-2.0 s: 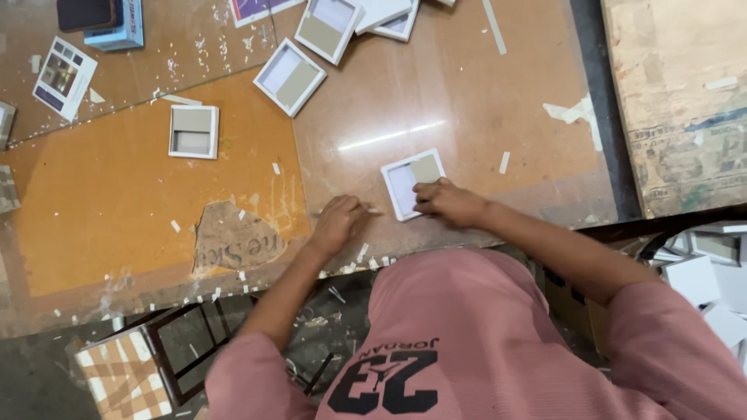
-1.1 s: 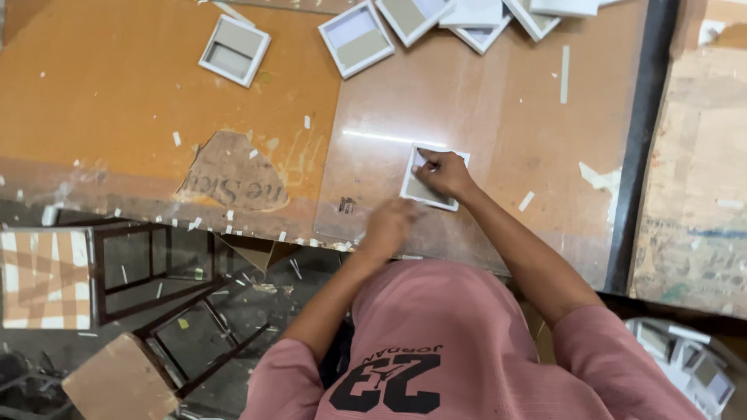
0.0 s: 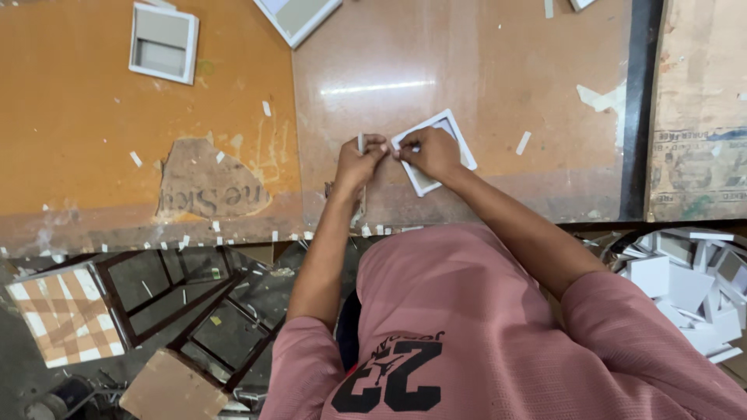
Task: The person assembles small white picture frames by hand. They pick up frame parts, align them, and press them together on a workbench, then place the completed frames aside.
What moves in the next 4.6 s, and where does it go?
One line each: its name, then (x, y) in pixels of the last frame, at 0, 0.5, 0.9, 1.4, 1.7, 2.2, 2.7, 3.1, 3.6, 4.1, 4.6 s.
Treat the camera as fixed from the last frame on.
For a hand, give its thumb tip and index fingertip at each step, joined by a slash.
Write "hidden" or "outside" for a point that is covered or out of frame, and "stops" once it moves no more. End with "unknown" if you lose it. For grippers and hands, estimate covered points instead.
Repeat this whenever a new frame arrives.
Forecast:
small white square frame: (434, 153) (441, 147) (441, 146) (443, 147) (427, 179) (447, 171) (445, 180) (437, 171) (437, 167) (433, 154) (426, 145)
flat stick-like creasing tool: (361, 161) (370, 153) (373, 155) (365, 160) (365, 173) (412, 145) (415, 138) (398, 203) (384, 163) (402, 162) (412, 173)
left hand: (387, 143)/(386, 138) (393, 145)/(395, 146) (395, 143)/(394, 150) (382, 135)/(384, 142) (363, 155)/(368, 139) (431, 144)/(443, 128) (441, 155)/(456, 142) (414, 216)/(431, 207) (418, 167)/(422, 147) (409, 166)/(412, 144) (436, 190)/(448, 179)
right hand: (395, 154)/(402, 146) (402, 150)/(405, 151) (396, 142)/(409, 156) (415, 159)/(405, 151) (452, 152)/(437, 158) (455, 199)/(472, 145) (449, 210)/(457, 128) (447, 207)/(454, 134) (441, 204)/(458, 133) (432, 199)/(465, 134) (443, 191)/(465, 129)

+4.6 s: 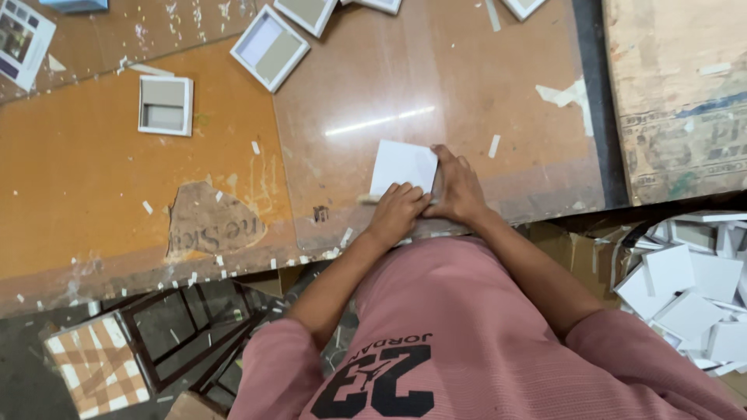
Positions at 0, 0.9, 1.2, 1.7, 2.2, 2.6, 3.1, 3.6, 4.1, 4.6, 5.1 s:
small white square frame: (404, 171) (415, 185) (425, 179) (411, 182) (414, 177) (413, 180) (418, 172) (416, 170) (423, 183) (416, 193) (421, 181)
flat stick-like creasing tool: (393, 199) (381, 176) (400, 189) (359, 145) (412, 197) (379, 157) (402, 181) (430, 193) (402, 174) (385, 168) (425, 205)
left hand: (419, 212)/(429, 200) (386, 169)/(381, 148) (400, 189)/(405, 194) (373, 146)/(366, 121) (410, 202)/(424, 179) (384, 161)/(389, 134) (407, 185)/(409, 164) (429, 198)/(434, 181) (405, 177)/(411, 150) (394, 168)/(395, 154) (429, 210)/(432, 196)
right hand: (426, 213)/(439, 152) (422, 225)/(416, 189) (426, 215)/(420, 185) (435, 214)/(425, 189) (429, 204)/(419, 196) (430, 204)/(418, 191) (428, 208)/(419, 199) (448, 192)/(428, 189) (442, 201)/(436, 197) (436, 224)/(418, 193) (447, 214)/(415, 172)

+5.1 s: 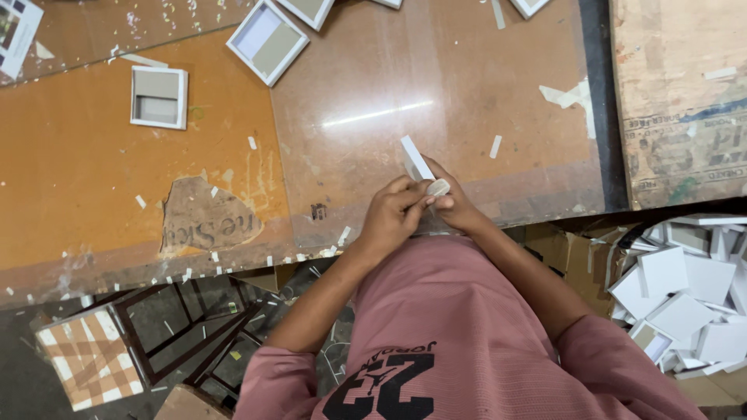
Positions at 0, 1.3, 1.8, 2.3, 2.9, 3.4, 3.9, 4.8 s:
small white square frame: (420, 169) (403, 174) (408, 166) (412, 160) (422, 152) (436, 139) (434, 134) (746, 276)
flat stick-like creasing tool: (425, 195) (399, 193) (403, 185) (423, 185) (432, 182) (393, 130) (416, 158) (359, 198)
left hand: (429, 200)/(432, 185) (402, 192)/(394, 167) (405, 184)/(410, 165) (415, 188)/(428, 166) (425, 186)/(437, 162) (419, 122)/(421, 115) (449, 180)/(453, 172) (380, 193)/(383, 181)
right hand: (447, 204)/(415, 159) (416, 217)/(406, 192) (422, 201)/(413, 186) (427, 191)/(419, 185) (438, 185)/(425, 175) (434, 187)/(484, 122) (437, 180)/(484, 122) (706, 269)/outside

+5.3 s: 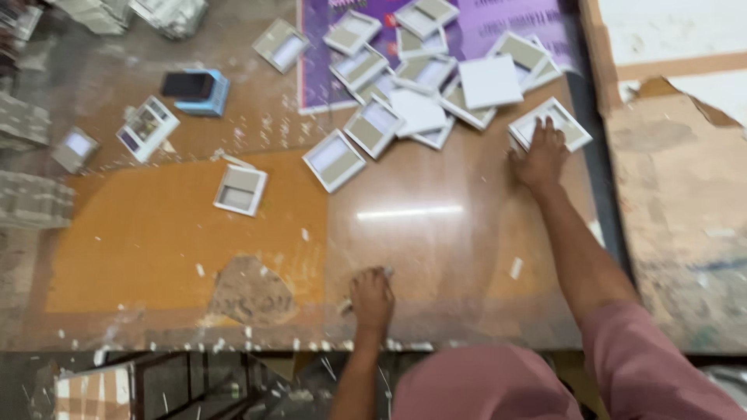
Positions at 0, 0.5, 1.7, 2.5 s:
flat stick-like creasing tool: (366, 291) (385, 272) (402, 243) (389, 251)
small white square frame: (550, 129) (461, 243) (448, 263) (447, 262)
left hand: (384, 282)/(382, 271) (400, 267)/(400, 252) (424, 239)/(428, 229) (408, 245)/(414, 234)
right hand: (510, 153)/(539, 121) (437, 270)/(437, 257) (427, 284)/(432, 252) (437, 253)/(442, 256)

